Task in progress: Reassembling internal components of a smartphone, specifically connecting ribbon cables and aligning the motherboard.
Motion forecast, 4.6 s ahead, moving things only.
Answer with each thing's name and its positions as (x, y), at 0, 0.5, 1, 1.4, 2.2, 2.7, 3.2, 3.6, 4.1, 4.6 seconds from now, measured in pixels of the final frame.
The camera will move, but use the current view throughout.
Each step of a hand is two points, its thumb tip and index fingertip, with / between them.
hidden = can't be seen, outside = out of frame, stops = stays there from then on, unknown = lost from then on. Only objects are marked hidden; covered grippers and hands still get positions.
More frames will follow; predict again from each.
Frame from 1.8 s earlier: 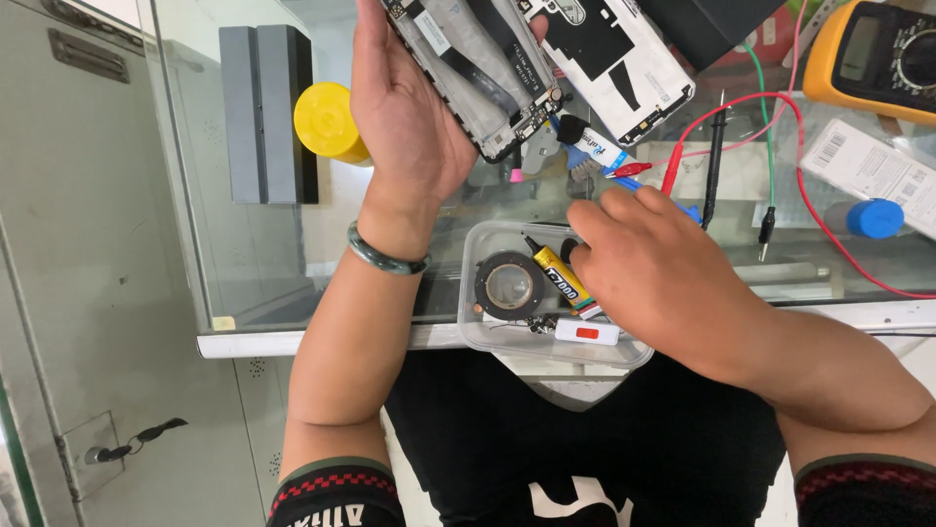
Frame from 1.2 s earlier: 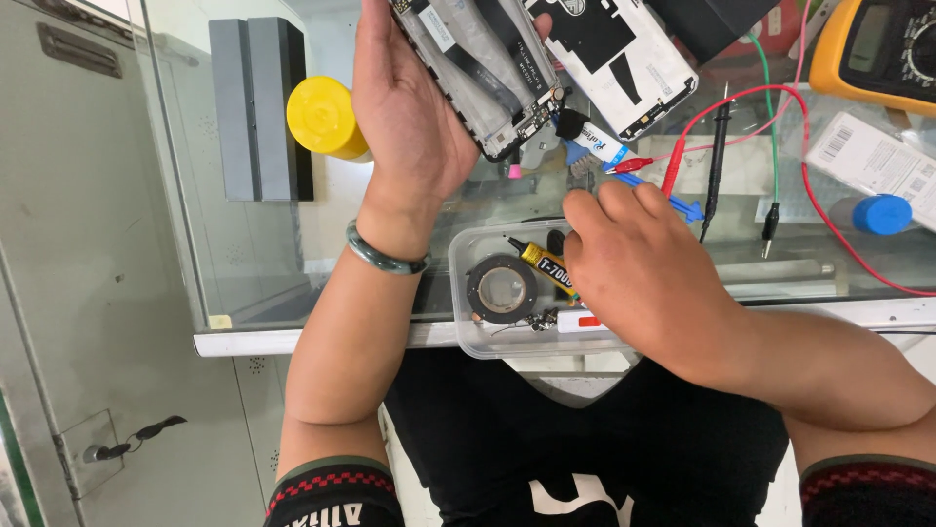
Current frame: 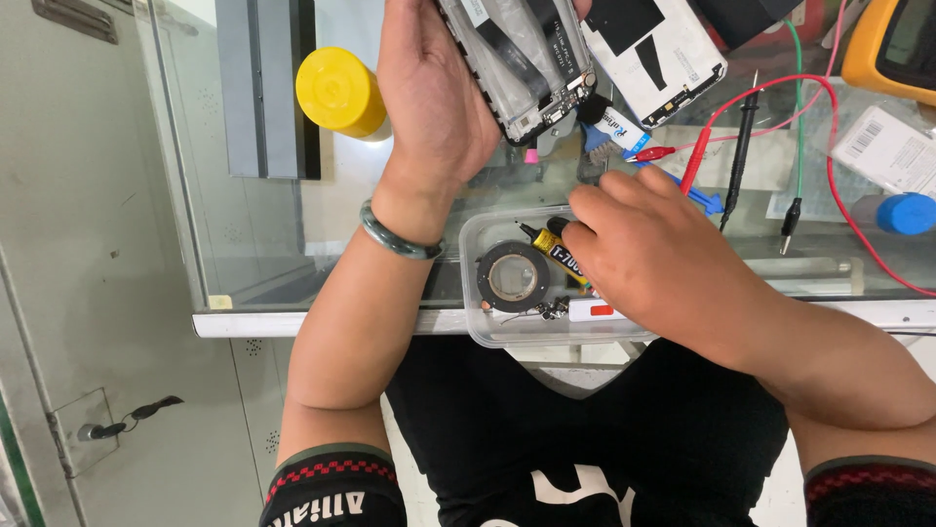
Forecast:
opened smartphone chassis: hidden hidden (518, 57) (524, 53) (517, 33) (522, 18) (520, 20) (544, 18) (550, 20) (563, 30)
clear plastic tub: (562, 275) (566, 277) (587, 260) (592, 254) (584, 252) (578, 252) (585, 261) stops
tiny camera module with copper connector: hidden hidden (491, 248) (491, 248) (488, 252) (483, 246) (526, 226) (604, 150) (620, 130) (641, 76)
right hand: (602, 224)/(619, 266) (547, 254)/(562, 285) (541, 260)/(536, 268) (532, 227)/(534, 226) (491, 247)/(533, 258) (490, 239)/(519, 252) (545, 199)/(530, 202) (618, 141)/(615, 137) (629, 130)/(606, 116) (632, 76)/(633, 69)

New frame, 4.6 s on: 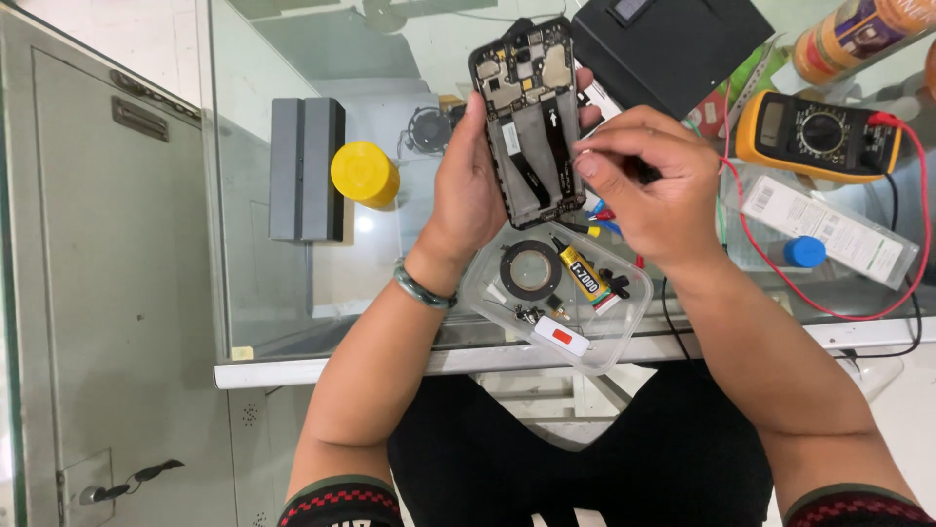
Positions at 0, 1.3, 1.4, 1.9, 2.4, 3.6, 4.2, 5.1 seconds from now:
opened smartphone chassis: (531, 124) (568, 138) (568, 138) (572, 146) (571, 149) (564, 154) (560, 159) (558, 179)
tiny camera module with copper connector: (581, 151) (572, 128) (571, 128) (583, 127) (578, 133) (561, 142) hidden hidden
left hand: (478, 92)/(567, 69) (559, 142)/(552, 125) (558, 143)/(548, 131) (569, 143)/(562, 137) (568, 147)/(570, 130) (555, 149)/(553, 138) (546, 143)/(534, 161) (545, 143)/(536, 157)
right hand: (580, 152)/(581, 148) (586, 121)/(587, 126) (581, 124)/(590, 127) (601, 121)/(598, 128) (592, 125)/(598, 139) (573, 139)/(587, 146) (580, 127)/(630, 114) (569, 136)/(587, 100)

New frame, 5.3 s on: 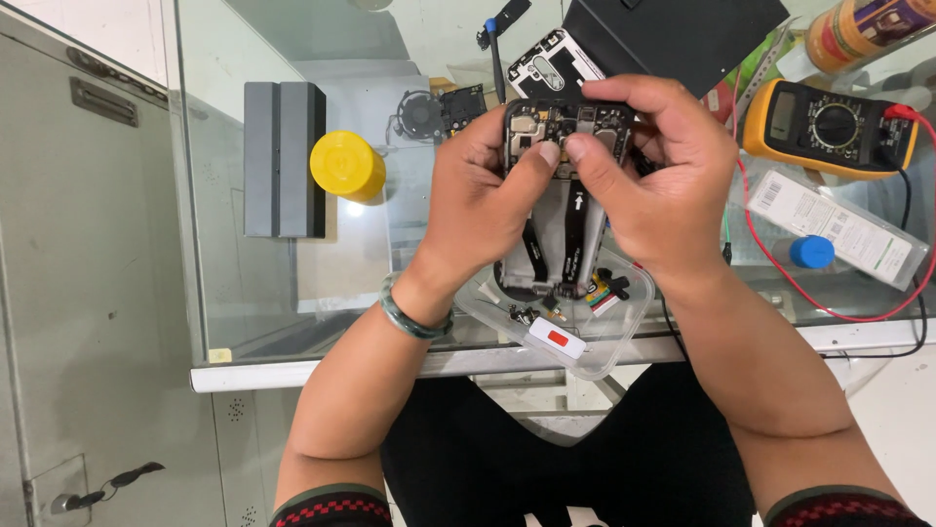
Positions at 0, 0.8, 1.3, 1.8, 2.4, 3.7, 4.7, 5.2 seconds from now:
opened smartphone chassis: (560, 193) (558, 183) (553, 182) (573, 173) (576, 180) (561, 176) stops
left hand: (548, 143)/(558, 139) (544, 140)/(555, 141) (536, 150)/(528, 162) (561, 169)/(563, 150) (552, 172)/(557, 172) (542, 136)/(548, 142) (539, 157)/(537, 154) (552, 144)/(547, 131)
right hand: (578, 133)/(593, 91) (578, 130)/(588, 88) (569, 141)/(581, 100) (582, 153)/(588, 109) (579, 149)/(594, 130) (585, 128)/(574, 101) (573, 146)/(580, 124) (581, 131)/(610, 72)

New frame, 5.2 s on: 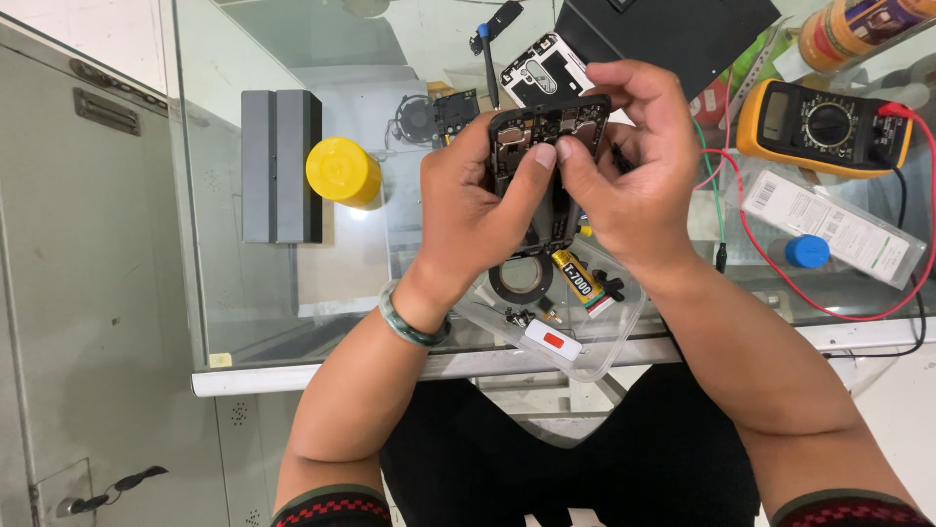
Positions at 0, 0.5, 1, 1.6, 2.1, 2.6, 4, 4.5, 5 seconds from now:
opened smartphone chassis: (544, 176) (541, 176) (539, 167) (551, 172) (559, 152) (578, 155) (572, 196) (564, 195) (550, 200)
left hand: (540, 149)/(535, 136) (528, 129)/(536, 121) (507, 116)/(525, 125) (495, 123)/(508, 143) (524, 144)/(542, 169) (547, 186)/(557, 117) (512, 145)/(530, 179) (515, 135)/(526, 187) (511, 117)/(503, 180)
right hand: (569, 135)/(596, 77) (582, 129)/(583, 75) (572, 121)/(553, 105) (586, 117)/(577, 99) (586, 121)/(587, 116) (608, 144)/(615, 149) (621, 128)/(593, 118) (608, 131)/(580, 119) (599, 129)/(557, 121)

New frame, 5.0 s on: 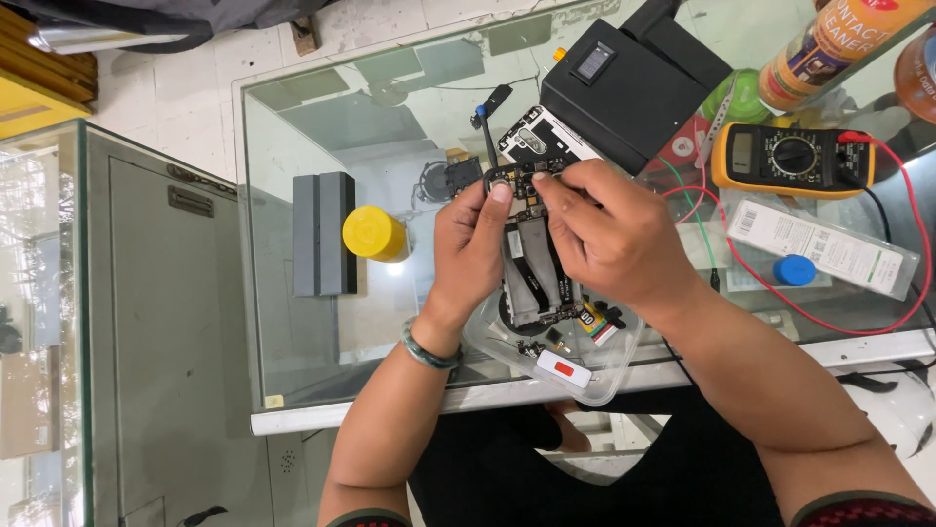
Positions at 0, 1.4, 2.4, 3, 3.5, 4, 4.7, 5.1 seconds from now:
opened smartphone chassis: (535, 243) (532, 248) (519, 247) (522, 244) (492, 220) (471, 194) (442, 210) (448, 210)
left hand: (499, 182)/(498, 230) (513, 175)/(506, 218) (513, 194)/(520, 185) (516, 193)/(522, 173) (470, 167)/(478, 162) (407, 148)/(470, 124) (359, 157)/(420, 113) (361, 161)/(437, 99)
right hand: (563, 186)/(530, 182) (560, 180)/(547, 183) (561, 190)/(528, 193) (557, 188)/(528, 190) (564, 162)/(546, 146) (556, 238)/(537, 243) (521, 354)/(535, 358) (523, 351)/(536, 356)

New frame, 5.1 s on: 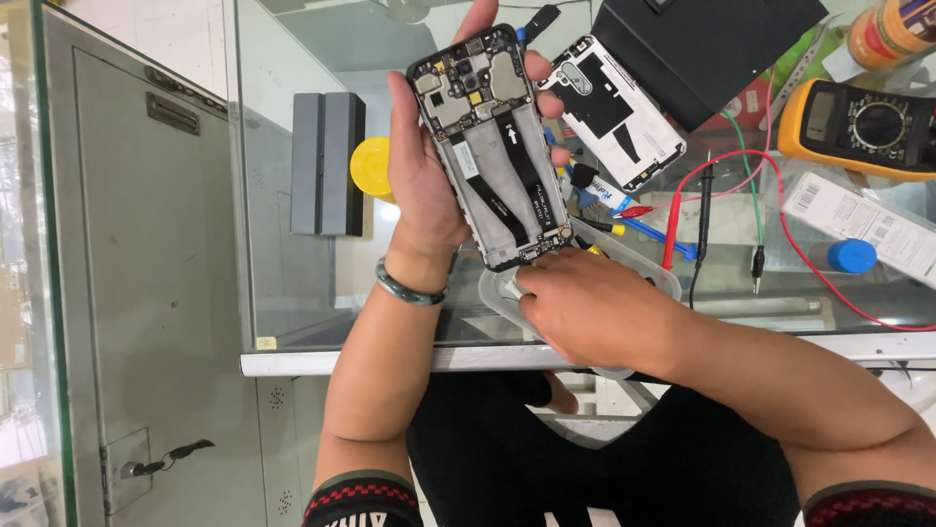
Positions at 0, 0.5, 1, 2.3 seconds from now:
opened smartphone chassis: (488, 148) (507, 156) (493, 140) (514, 157)
small metallic phone part: (515, 288) (517, 286) (555, 293) (606, 181)
left hand: (392, 72)/(490, 3) (417, 79)/(520, 15) (392, 75)/(482, 35) (432, 80)/(532, 27)
right hand: (543, 314)/(555, 321) (560, 308)/(557, 320) (560, 297)/(574, 302) (616, 183)/(618, 173)

